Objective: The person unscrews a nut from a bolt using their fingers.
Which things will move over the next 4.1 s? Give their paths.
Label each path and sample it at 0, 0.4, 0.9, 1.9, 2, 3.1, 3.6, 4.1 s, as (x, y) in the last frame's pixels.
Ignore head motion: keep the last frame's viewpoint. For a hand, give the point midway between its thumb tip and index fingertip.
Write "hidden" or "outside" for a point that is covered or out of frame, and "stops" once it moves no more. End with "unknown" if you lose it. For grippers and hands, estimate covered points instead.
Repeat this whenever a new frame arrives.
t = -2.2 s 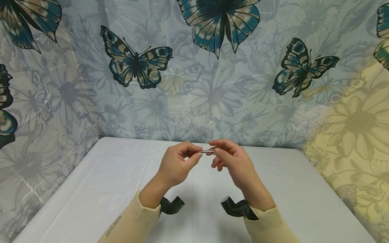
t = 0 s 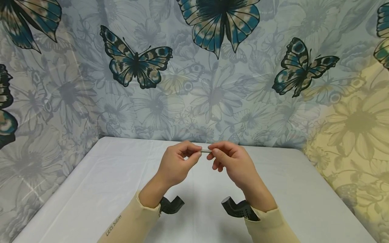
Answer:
small silver nut: (213, 151) (214, 152) (213, 150) (213, 150) (214, 149) (215, 151) (214, 150) (226, 145)
right hand: (215, 151) (216, 151) (215, 151) (216, 150) (216, 149) (217, 149) (217, 151) (230, 144)

